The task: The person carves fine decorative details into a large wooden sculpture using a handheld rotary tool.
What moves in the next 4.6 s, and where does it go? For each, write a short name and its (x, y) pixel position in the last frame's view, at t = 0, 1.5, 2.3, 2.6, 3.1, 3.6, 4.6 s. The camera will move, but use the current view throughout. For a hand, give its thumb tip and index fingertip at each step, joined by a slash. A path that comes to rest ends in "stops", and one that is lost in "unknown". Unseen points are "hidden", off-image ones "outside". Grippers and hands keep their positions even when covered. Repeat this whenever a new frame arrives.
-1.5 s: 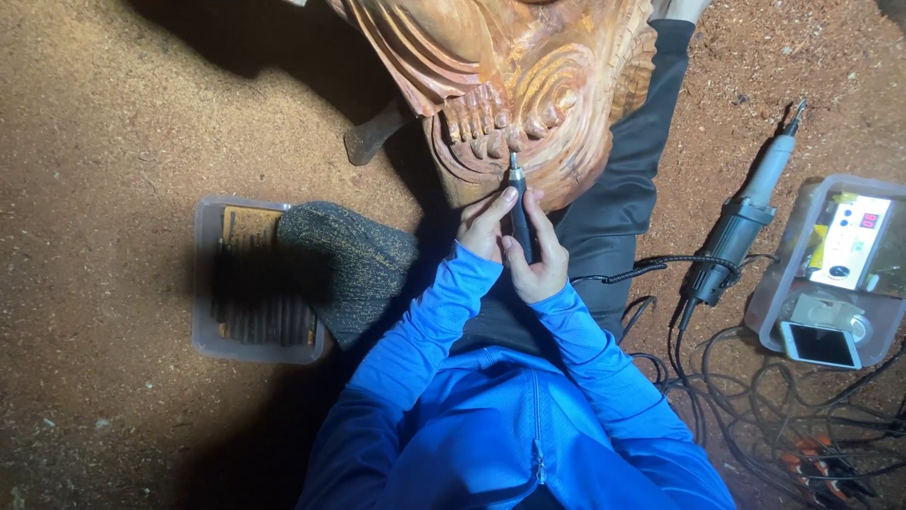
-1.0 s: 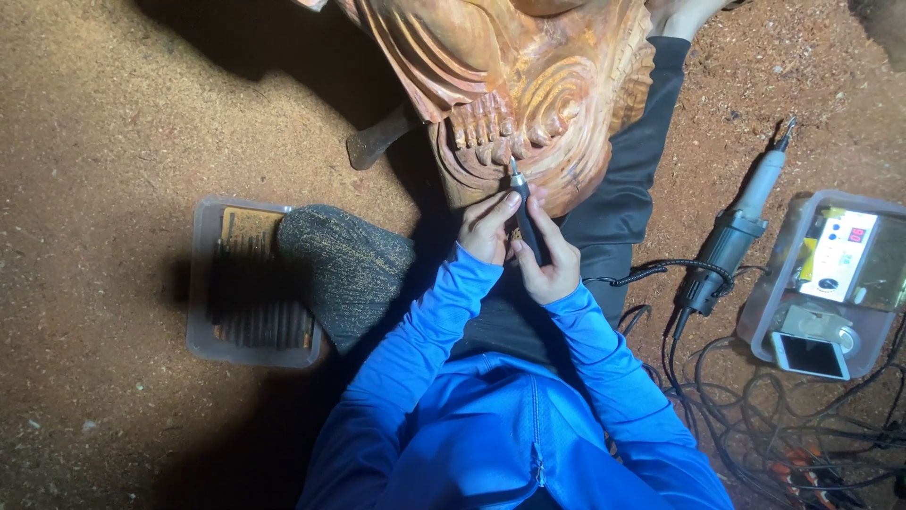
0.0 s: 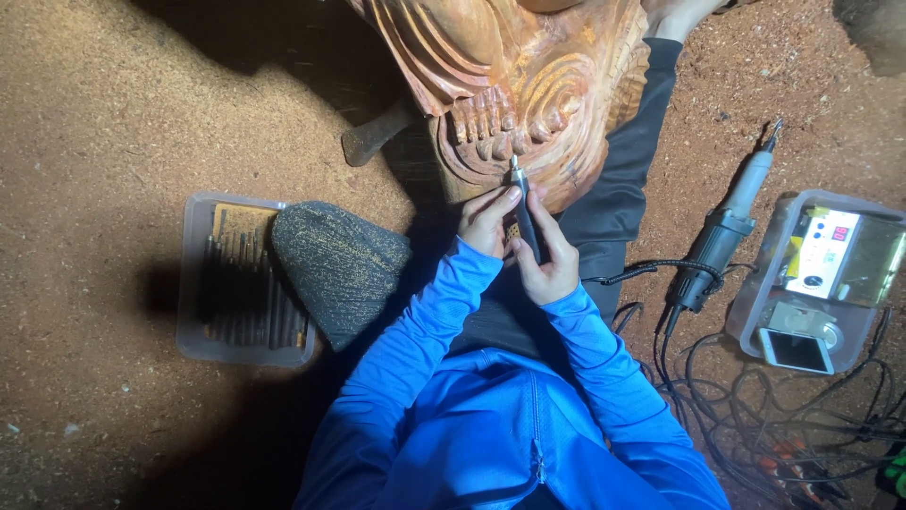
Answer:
right hand: (514, 238)/(531, 197) (527, 236)/(535, 195) (517, 238)/(530, 196) (514, 241)/(523, 200) (520, 241)/(531, 200) (514, 243)/(523, 201) (534, 242)/(543, 198)

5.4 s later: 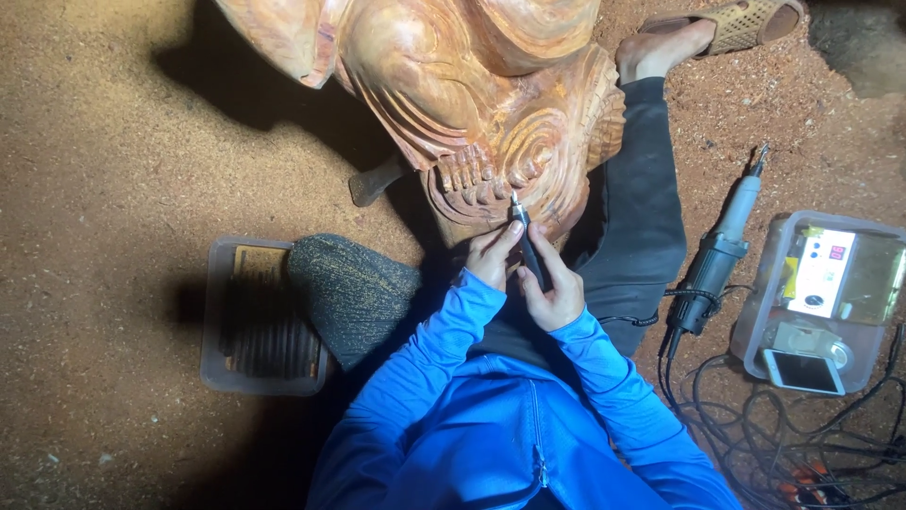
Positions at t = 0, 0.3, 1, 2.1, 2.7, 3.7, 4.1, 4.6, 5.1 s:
black pen-style rotary carving tool: (528, 244) (530, 242) (523, 246) (563, 278) (572, 248) (559, 252) (553, 254) (589, 226) (586, 232)
left hand: (524, 221)/(527, 220) (526, 217)/(530, 219) (524, 221)/(526, 219) (571, 243)/(566, 238) (564, 225)/(560, 221) (554, 230)/(549, 226) (546, 235)/(542, 229) (577, 206)/(577, 202) (571, 213)/(574, 210)
right hand: (521, 268)/(532, 227) (523, 268)/(535, 226) (515, 270)/(530, 231) (555, 313)/(568, 262) (573, 279)/(567, 224) (563, 280)/(553, 229) (557, 283)/(548, 233) (595, 258)/(588, 206) (600, 263)/(580, 214)

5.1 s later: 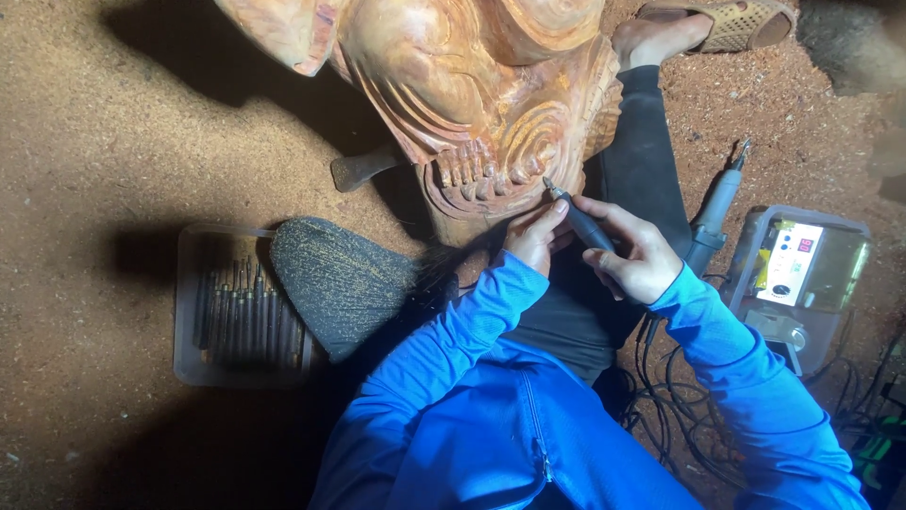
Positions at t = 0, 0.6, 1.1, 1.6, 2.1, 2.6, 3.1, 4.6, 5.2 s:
black pen-style rotary carving tool: (583, 222) (569, 236) (554, 244) (598, 208) (594, 216) (574, 232) (548, 245) (609, 195) (611, 169)
left hand: (568, 202)/(571, 198) (555, 215)/(553, 212) (540, 222)/(537, 217) (583, 187)/(584, 178) (576, 196)/(574, 190) (559, 212)/(558, 204) (538, 221)/(535, 215) (602, 167)/(589, 168) (586, 147)/(576, 156)
right hand: (597, 255)/(579, 203) (576, 264)/(563, 215) (560, 270)/(547, 223) (601, 238)/(593, 187) (608, 243)/(589, 199) (581, 260)/(568, 218) (551, 272)/(545, 226) (603, 227)/(608, 179) (622, 193)/(607, 152)

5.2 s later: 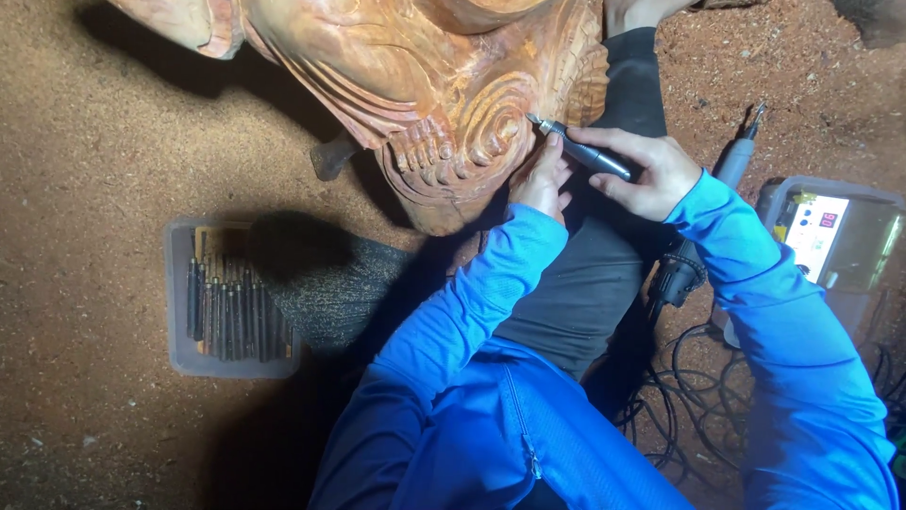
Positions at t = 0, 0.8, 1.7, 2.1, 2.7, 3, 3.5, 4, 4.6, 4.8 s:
black pen-style rotary carving tool: (583, 152) (573, 194) (548, 229) (537, 238) (576, 173) (577, 173) (564, 207) (543, 233) (513, 254) (543, 250)
left hand: (554, 130)/(551, 139) (557, 175)/(547, 178) (534, 207)/(522, 206) (521, 217)/(512, 213) (559, 150)/(553, 150) (553, 153)/(551, 154) (549, 186)/(541, 182) (531, 211)/(522, 210) (498, 229)/(500, 223) (529, 225)/(539, 214)
right hand: (593, 178)/(572, 134) (580, 224)/(568, 180) (552, 256)/(540, 214) (536, 266)/(527, 225) (580, 204)/(571, 157) (582, 201)/(569, 155) (565, 236)/(556, 192) (541, 261)/(531, 219) (513, 280)/(500, 239) (545, 276)/(535, 236)

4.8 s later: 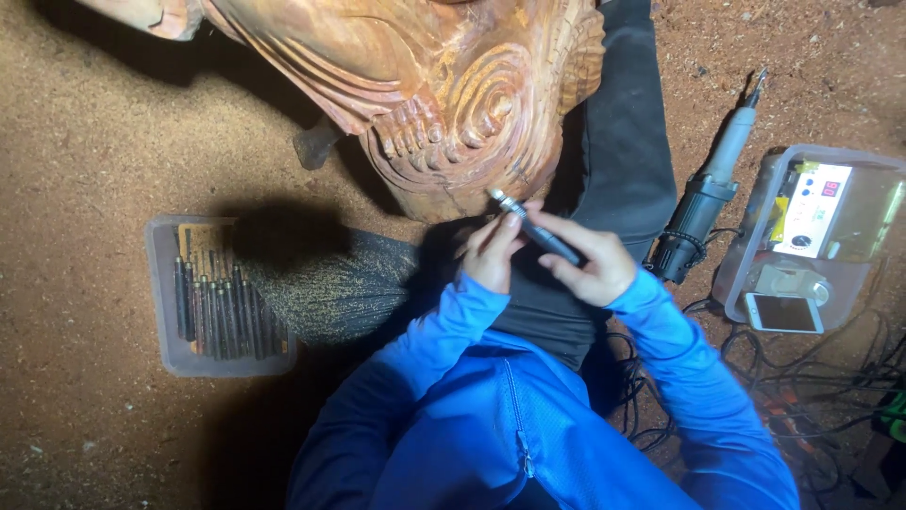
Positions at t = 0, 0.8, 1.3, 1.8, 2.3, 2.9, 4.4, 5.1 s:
black pen-style rotary carving tool: (539, 234) (573, 160) (568, 210) (582, 231) (571, 202) (554, 238) (548, 165) (545, 172)
left hand: (524, 208)/(533, 196) (556, 142)/(560, 135) (554, 194)/(557, 182) (577, 215)/(576, 201) (568, 174)/(552, 171) (544, 217)/(554, 203) (524, 146)/(524, 133) (526, 156)/(525, 143)
right hand: (542, 261)/(530, 220) (586, 189)/(562, 139) (579, 240)/(560, 194) (577, 259)/(585, 213) (569, 233)/(564, 188) (547, 268)/(554, 219) (557, 200)/(524, 148) (554, 211)/(527, 161)

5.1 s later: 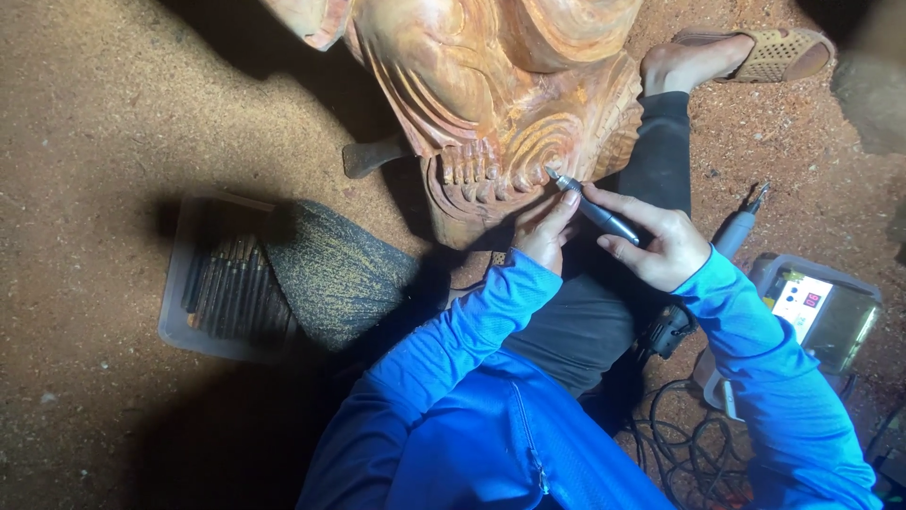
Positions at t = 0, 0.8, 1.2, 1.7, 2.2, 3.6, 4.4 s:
black pen-style rotary carving tool: (596, 210) (588, 212) (588, 214) (591, 216) (588, 213) (588, 207) (575, 213)
left hand: (583, 192)/(578, 184) (579, 190)/(573, 178) (578, 191)/(572, 179) (588, 194)/(576, 187) (581, 184)/(566, 172) (582, 183)/(576, 167) (560, 185)/(570, 174)
right hand: (599, 244)/(587, 195) (588, 245)/(580, 196) (590, 244)/(581, 197) (595, 246)/(588, 203) (592, 239)/(582, 193) (593, 234)/(577, 186) (577, 250)/(572, 199)

